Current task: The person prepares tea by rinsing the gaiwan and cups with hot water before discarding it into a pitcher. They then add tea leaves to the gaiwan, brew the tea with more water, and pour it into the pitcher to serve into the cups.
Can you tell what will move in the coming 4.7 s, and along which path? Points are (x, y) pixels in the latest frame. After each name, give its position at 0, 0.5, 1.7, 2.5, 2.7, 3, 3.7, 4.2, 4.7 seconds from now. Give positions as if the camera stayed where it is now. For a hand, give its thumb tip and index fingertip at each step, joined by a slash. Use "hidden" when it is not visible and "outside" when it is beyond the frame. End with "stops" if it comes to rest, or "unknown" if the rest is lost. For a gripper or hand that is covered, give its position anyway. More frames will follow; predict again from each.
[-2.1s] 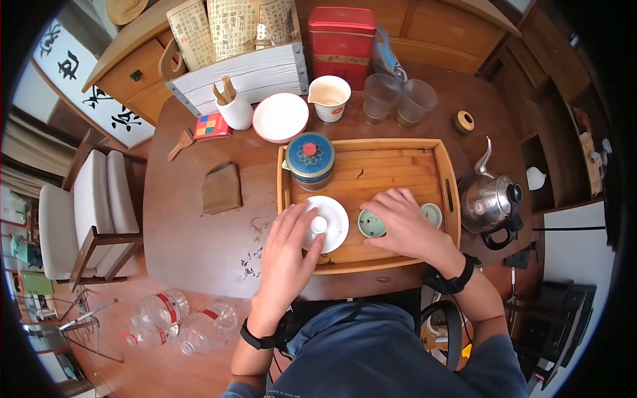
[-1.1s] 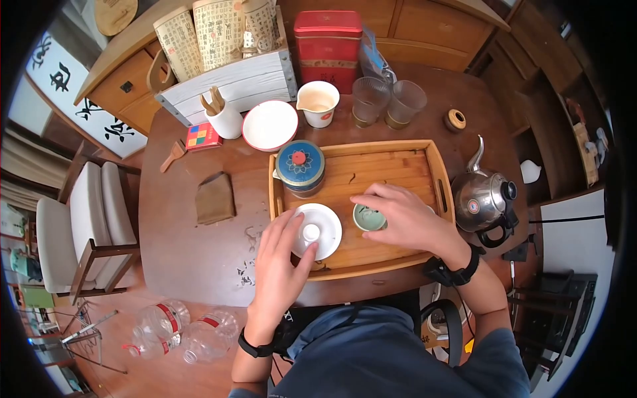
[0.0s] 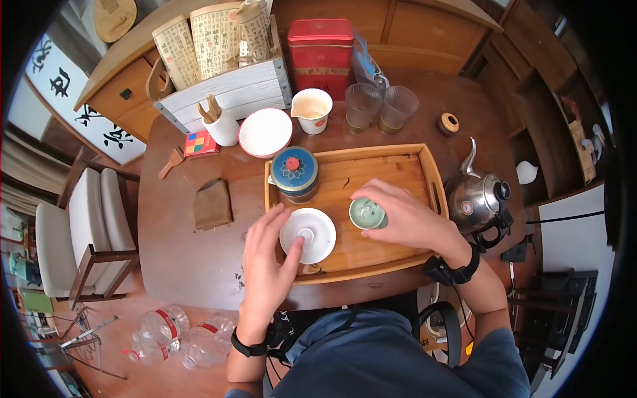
small green teacup: (367, 213) (377, 214) (319, 158) (335, 177) (349, 220) (352, 228) stops
small green teacup: hidden hidden (378, 229) (378, 229) (380, 227) (382, 224) (386, 217) (377, 189) (297, 149)
blue lid with red knob: (294, 168) (302, 165) (236, 192) (229, 202) (235, 204) (237, 205) (240, 204) (242, 206) (237, 211)
left hand: (297, 240)/(288, 213) (298, 175)/(292, 156) (209, 191)/(223, 183) (201, 204)/(213, 196) (207, 205)/(219, 197) (212, 202)/(224, 194) (218, 200)/(231, 192) (215, 205)/(229, 198) (208, 212)/(220, 204)
right hand: (366, 234)/(356, 200) (375, 237)/(366, 200) (318, 183)/(308, 140) (339, 201)/(318, 163) (351, 240)/(341, 207) (357, 247)/(346, 213) (389, 237)/(380, 205) (379, 210)/(366, 171) (316, 162)/(283, 132)

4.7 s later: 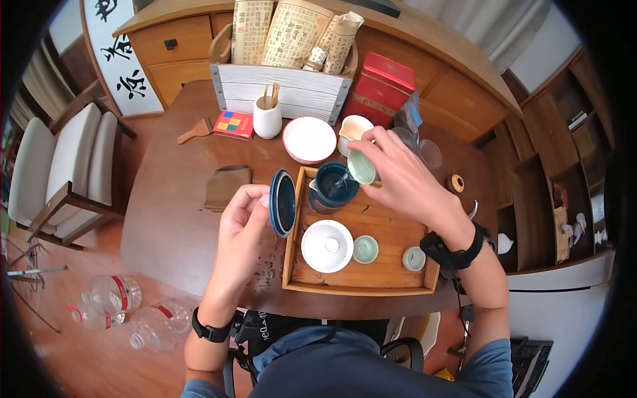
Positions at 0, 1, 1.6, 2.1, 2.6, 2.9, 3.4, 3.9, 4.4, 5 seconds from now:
small green teacup: (361, 167) (391, 251) stops
small pale green teacup: (414, 259) hidden (416, 258) (420, 237) (405, 207) (372, 176) (371, 139) (426, 237) (411, 253) (412, 253)
blue lid with red knob: (282, 203) (287, 202) (296, 203) (292, 208) (290, 211) (282, 215) (272, 215) (315, 222) (379, 243) (417, 255)
left hand: (265, 194)/(276, 191) (272, 194)/(279, 191) (284, 199)/(290, 190) (281, 199)/(287, 196) (276, 205)/(283, 201) (267, 209)/(275, 204) (256, 209)/(264, 204) (305, 213)/(308, 208) (378, 245)/(373, 234) (414, 261)/(414, 254)
right hand: (368, 183)/(355, 147) (388, 266)/(391, 239) (411, 274)/(418, 246) (415, 253)/(419, 224) (399, 225)/(403, 191) (375, 195)/(367, 159) (382, 154)/(359, 117) (422, 251)/(426, 224) (411, 271)/(414, 241) (432, 270)/(440, 242)

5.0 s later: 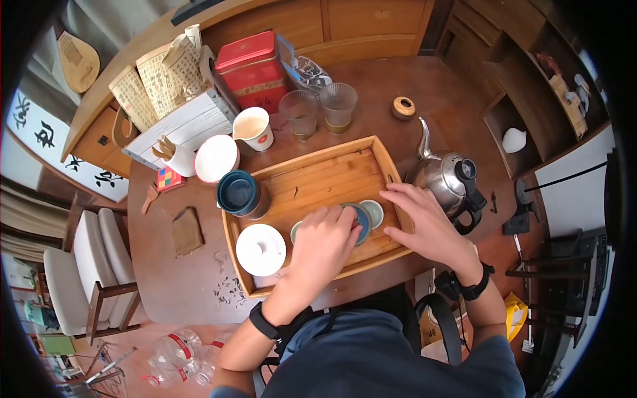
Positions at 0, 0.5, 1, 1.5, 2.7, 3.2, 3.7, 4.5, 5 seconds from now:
blue lid with red knob: (355, 223) (251, 196) (239, 189) (228, 192) (205, 183) (190, 182) (174, 173) stops
blue ceramic tea infuser bowl: (238, 192) (238, 192) (238, 192) (238, 192) (213, 192) (202, 191) (189, 183) stops
left hand: (356, 231)/(349, 224) (254, 202)/(244, 196) (234, 191)/(227, 183) (226, 235)/(211, 203) (215, 268)/(200, 242) stops
right hand: (389, 231)/(385, 194) (382, 233)/(375, 202) (361, 235)/(354, 204) (245, 218)/(226, 178) (219, 208)/(188, 168) (207, 207)/(173, 169) (194, 200)/(157, 157) stops

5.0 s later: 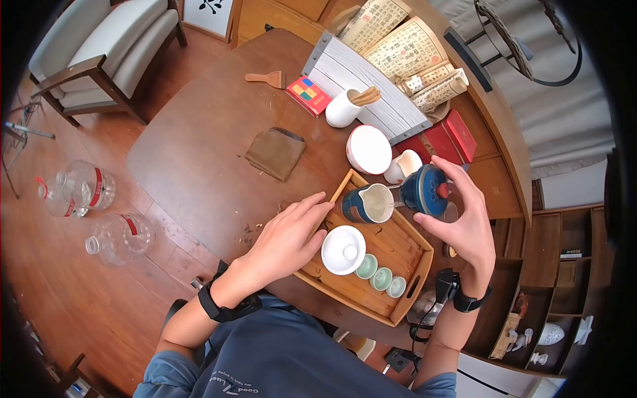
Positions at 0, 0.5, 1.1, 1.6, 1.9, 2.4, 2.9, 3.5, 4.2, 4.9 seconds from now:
blue lid with red knob: (433, 191) (433, 191) (397, 200) (388, 201) (387, 201) stops
blue ceramic tea infuser bowl: (413, 193) (412, 193) (381, 202) (375, 202) (373, 202) (372, 203) (370, 204) (370, 203) hidden hidden
right hand: (421, 219)/(432, 159) (421, 220)/(432, 160) (386, 222)/(395, 177) (376, 224)/(386, 180) (375, 222)/(385, 178) (374, 224)/(382, 179) (371, 224)/(380, 179) (369, 223)/(378, 179) (420, 213)/(421, 201) (340, 262)/(352, 245)

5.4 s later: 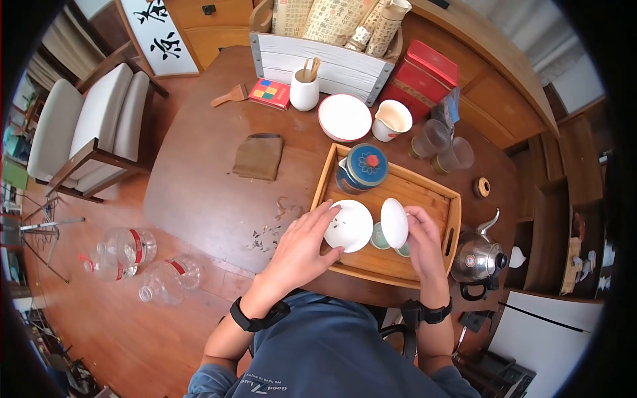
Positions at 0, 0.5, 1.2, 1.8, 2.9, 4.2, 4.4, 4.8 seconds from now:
white gaiwan lid: (394, 223) (359, 231) (347, 225) (347, 226) stops
right hand: (405, 215)/(398, 210) (361, 239)/(366, 225) (343, 241)/(351, 214) (341, 252)/(350, 214) (339, 251)/(345, 209) (338, 257)/(344, 216) (336, 257)/(345, 216) (344, 246)/(351, 223)

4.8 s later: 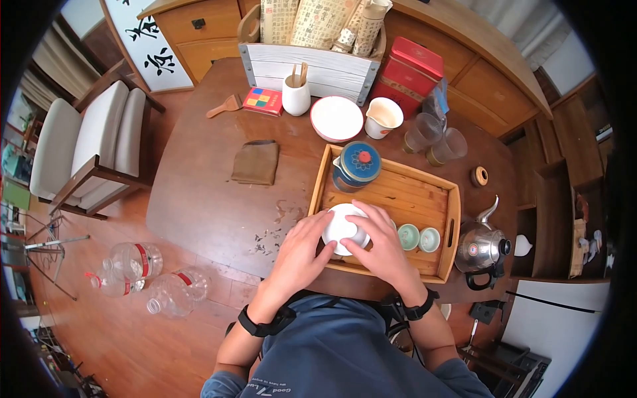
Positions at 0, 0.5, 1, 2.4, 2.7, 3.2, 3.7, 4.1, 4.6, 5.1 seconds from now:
white gaiwan lid: (345, 228) (349, 228) (348, 227) (359, 231) (357, 228) (354, 227) (372, 218) (412, 193) (420, 184) (419, 183)
right hand: (344, 243)/(349, 219) (348, 238)/(355, 220) (349, 243)/(348, 217) (361, 255)/(363, 221) (355, 252)/(360, 219) (353, 246)/(358, 218) (371, 230)/(379, 213) (411, 201)/(420, 191) (419, 191)/(429, 183) (418, 189)/(428, 182)

